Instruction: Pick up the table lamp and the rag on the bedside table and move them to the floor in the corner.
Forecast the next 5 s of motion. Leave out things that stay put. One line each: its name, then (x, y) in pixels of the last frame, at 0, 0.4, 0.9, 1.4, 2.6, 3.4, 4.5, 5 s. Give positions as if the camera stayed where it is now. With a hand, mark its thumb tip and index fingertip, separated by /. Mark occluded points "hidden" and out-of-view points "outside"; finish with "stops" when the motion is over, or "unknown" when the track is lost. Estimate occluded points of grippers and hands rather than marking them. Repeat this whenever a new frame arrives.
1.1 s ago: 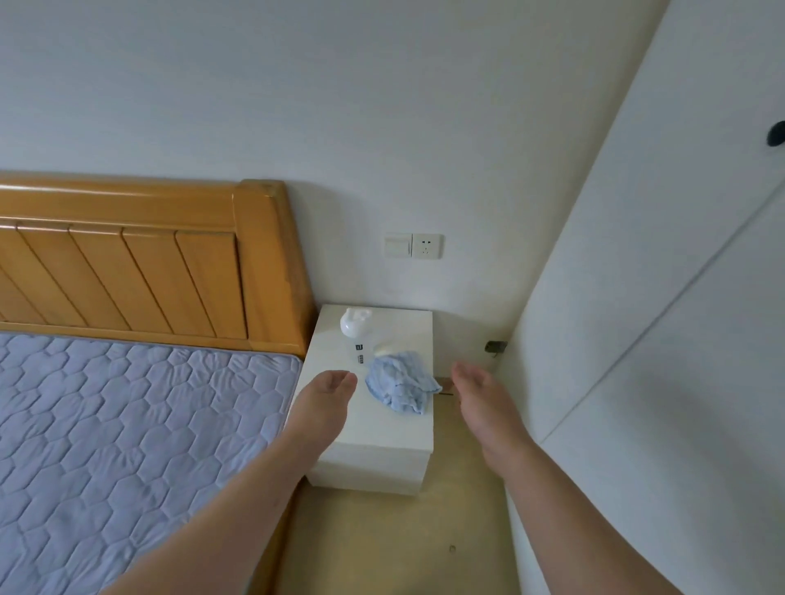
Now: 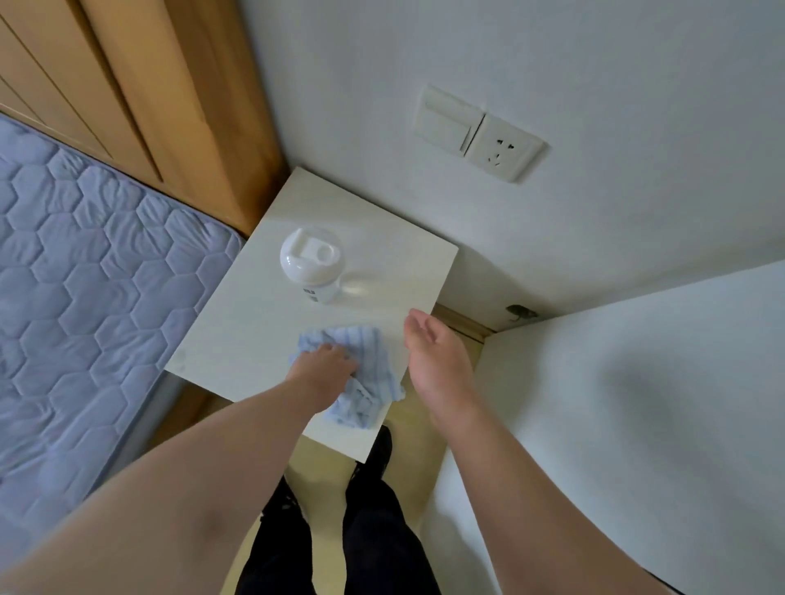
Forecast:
light blue checked rag: (353, 374) (279, 379) (130, 359) outside hidden hidden hidden hidden
left hand: (330, 377)/(347, 365) (251, 384)/(251, 378) (106, 353)/(111, 335) outside unknown
right hand: (412, 315)/(414, 305) (332, 302)/(360, 285) (274, 295)/(304, 217) (294, 297)/(291, 242) unknown

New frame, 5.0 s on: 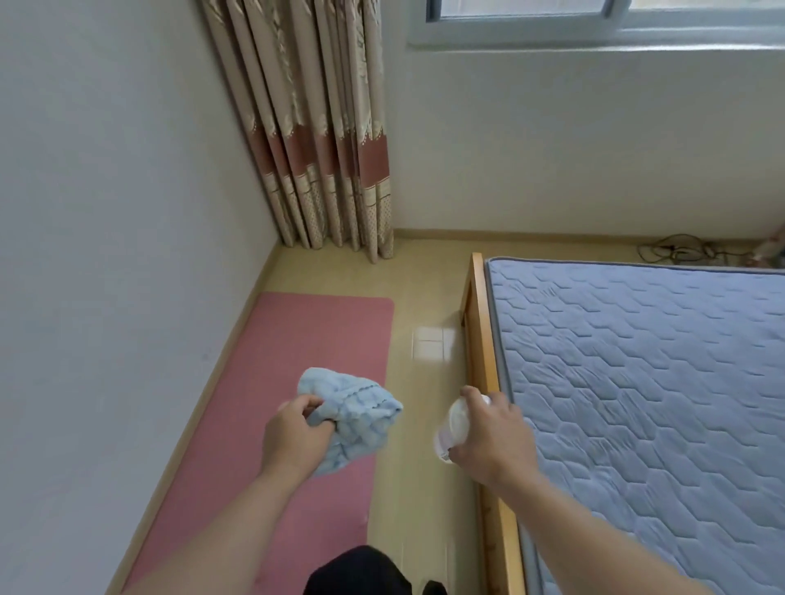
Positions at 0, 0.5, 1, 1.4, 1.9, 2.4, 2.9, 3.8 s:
light blue checked rag: (348, 416) (383, 240) (380, 168) (352, 154) (306, 142) (301, 158) (313, 204) (330, 256)
small white table lamp: (456, 427) (457, 246) (441, 157) (389, 124) (323, 112) (288, 138) (293, 204) (304, 257)
left hand: (328, 422)/(328, 419) (372, 243)/(373, 238) (373, 173)/(373, 164) (346, 155)/(344, 152) (303, 146)/(300, 143) (301, 158)/(299, 161) (317, 204)/(315, 206) (335, 253)/(332, 258)
right hand: (447, 442)/(463, 387) (454, 252)/(467, 225) (439, 161)/(443, 143) (392, 127)/(387, 113) (328, 115)/(313, 103) (297, 139)/(276, 137) (301, 204)/(284, 202) (312, 256)/(296, 259)

